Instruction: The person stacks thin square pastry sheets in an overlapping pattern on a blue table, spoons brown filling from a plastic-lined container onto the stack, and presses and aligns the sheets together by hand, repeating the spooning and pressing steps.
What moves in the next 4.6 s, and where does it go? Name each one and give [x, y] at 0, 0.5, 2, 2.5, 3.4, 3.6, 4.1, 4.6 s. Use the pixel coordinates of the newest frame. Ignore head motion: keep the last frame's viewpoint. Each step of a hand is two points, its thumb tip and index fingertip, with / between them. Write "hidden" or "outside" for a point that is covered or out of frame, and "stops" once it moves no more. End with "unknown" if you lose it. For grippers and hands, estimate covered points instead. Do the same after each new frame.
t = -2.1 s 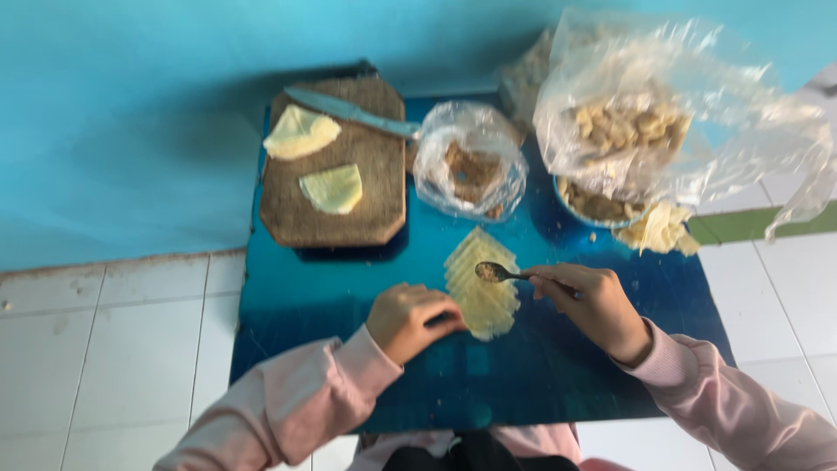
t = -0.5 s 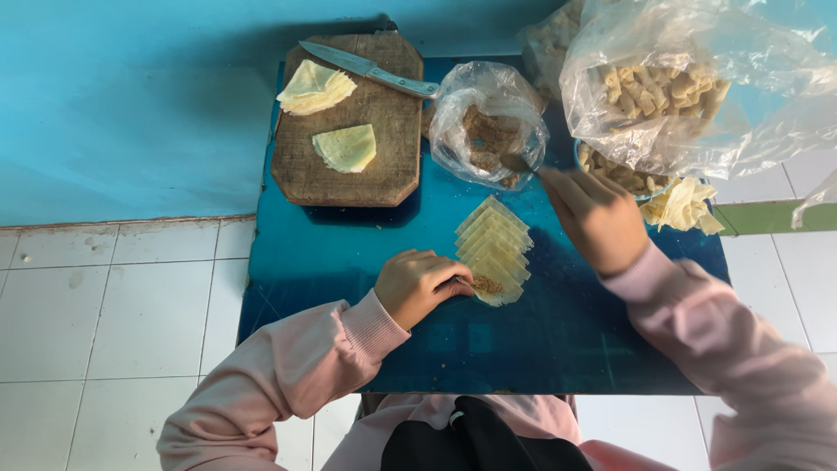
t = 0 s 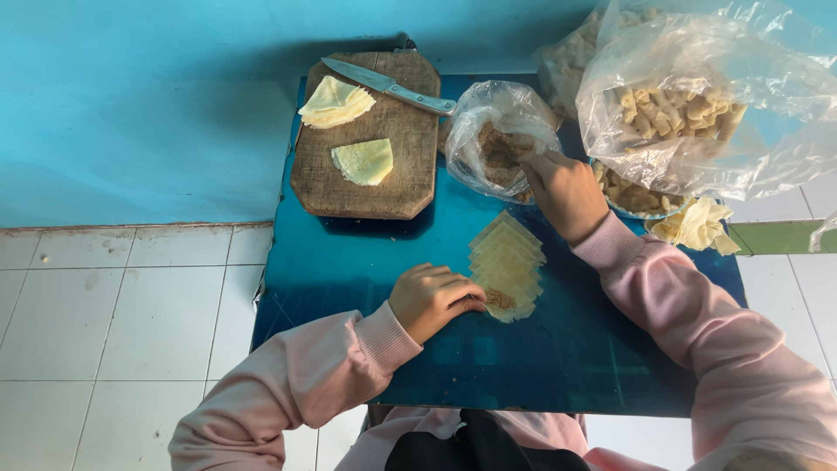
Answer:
small dark spoon: [515, 156] [524, 180] hidden [513, 163] stops
left hand: [483, 310]/[475, 301] [484, 310]/[471, 299] [487, 309]/[479, 295] [486, 307]/[480, 297] [489, 317]/[491, 300] stops
right hand: [526, 170]/[526, 164] [549, 188]/[547, 179] [568, 263]/[564, 247] [537, 243]/[533, 227] [540, 311]/[518, 294] [527, 317]/[508, 296] [519, 314]/[511, 297] [526, 319]/[506, 297]

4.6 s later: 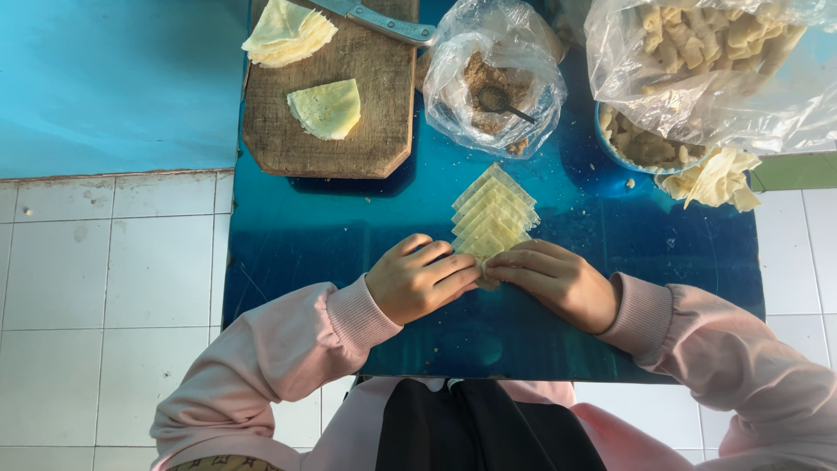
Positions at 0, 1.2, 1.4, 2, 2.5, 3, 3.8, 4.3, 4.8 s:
left hand: [472, 286]/[476, 269] [473, 302]/[475, 271] [475, 290]/[476, 271] [475, 272]/[469, 259] [477, 270]/[475, 258] [459, 272]/[470, 264] [458, 271]/[468, 261] [462, 271]/[469, 259] [467, 278]/[471, 263]
right hand: [514, 288]/[492, 267] [517, 298]/[499, 278] [502, 289]/[500, 271] [502, 277]/[505, 262] [506, 277]/[504, 264] [512, 284]/[495, 265] [489, 291]/[496, 261] [488, 285]/[495, 260] [487, 281]/[497, 263]

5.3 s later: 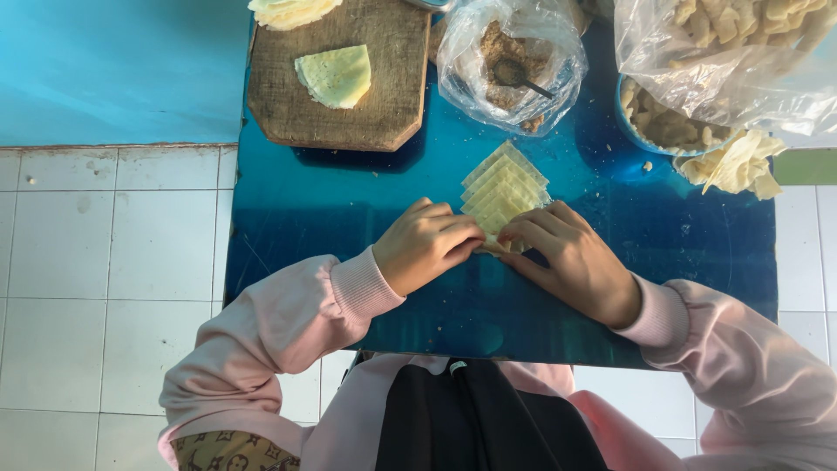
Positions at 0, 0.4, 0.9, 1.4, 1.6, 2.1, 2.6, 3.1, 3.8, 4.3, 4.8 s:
left hand: [474, 249]/[475, 240] [470, 249]/[479, 237] [484, 253]/[478, 241] [485, 235]/[481, 235] [483, 233]/[481, 228] [486, 234]/[477, 226] [480, 248]/[475, 237] [480, 233]/[474, 228] [485, 230]/[480, 221] [478, 242]/[477, 236] [489, 231]/[483, 224]
right hand: [503, 262]/[505, 238] [512, 259]/[504, 238] [501, 259]/[504, 239] [507, 235]/[504, 232] [508, 232]/[510, 226] [511, 241]/[505, 229] [512, 257]/[504, 236] [513, 239]/[509, 230] [511, 252]/[497, 229] [509, 242]/[506, 219] [513, 236]/[507, 223]

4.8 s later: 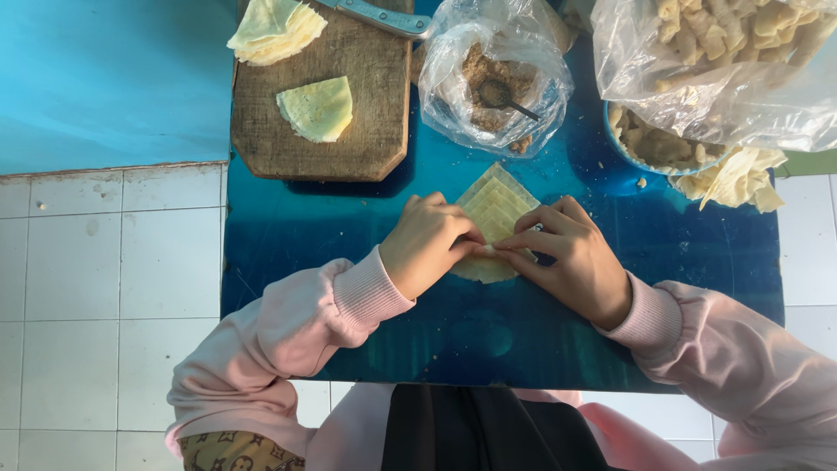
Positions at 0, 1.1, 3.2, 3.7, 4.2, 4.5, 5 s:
thin yellow pastry sheet: [489, 249] [491, 236] [503, 220] [502, 223] [562, 156] hidden hidden
right hand: [507, 259]/[500, 246] [507, 254]/[499, 236] [501, 232]/[502, 213] [499, 233]/[503, 212] [585, 172]/[595, 163] [710, 48]/[706, 46] [665, 18]/[687, 11]

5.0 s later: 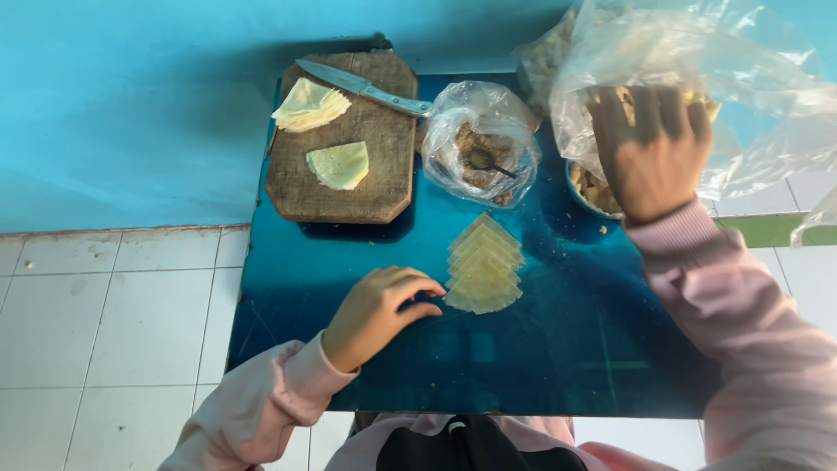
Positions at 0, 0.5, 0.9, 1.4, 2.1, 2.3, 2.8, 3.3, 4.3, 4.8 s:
left hand: [439, 314]/[433, 292] [449, 304]/[445, 295] [440, 307]/[446, 295] [445, 304]/[456, 290] [448, 303]/[461, 289] [457, 301]/[458, 290] [449, 305]/[456, 293] [449, 304]/[456, 293] [447, 304]/[456, 292] [453, 311]/[460, 299]
right hand: [600, 107]/[614, 103] [518, 195]/[521, 173] [566, 210]/[587, 184] [585, 231]/[598, 208] [603, 233]/[607, 211] [602, 236]/[602, 215] [521, 277]/[482, 257] [518, 285]/[480, 262] [523, 250]/[502, 237] [501, 191]/[518, 176]

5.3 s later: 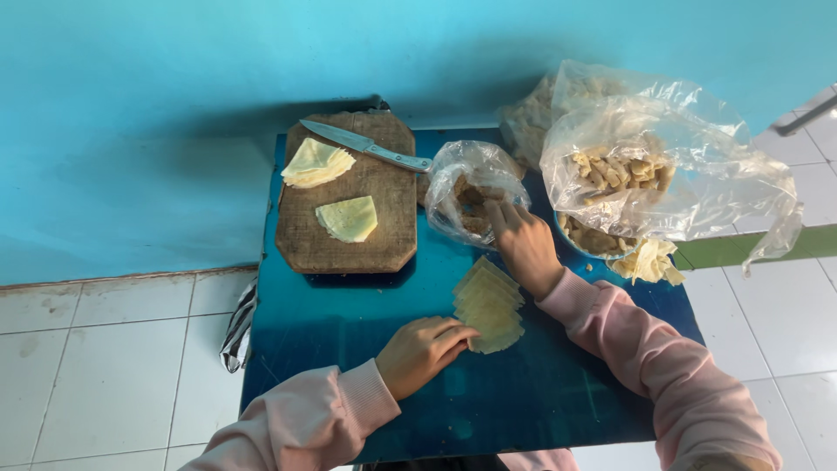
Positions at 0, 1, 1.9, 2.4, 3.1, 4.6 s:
small dark spoon: [481, 205] hidden [484, 212] [502, 240] [503, 327] [498, 213]
right hand: [501, 228]/[491, 202] [497, 221]/[485, 187] [489, 215]/[484, 207] [523, 250]/[515, 240] [544, 351]/[524, 327] [516, 241]/[505, 213]

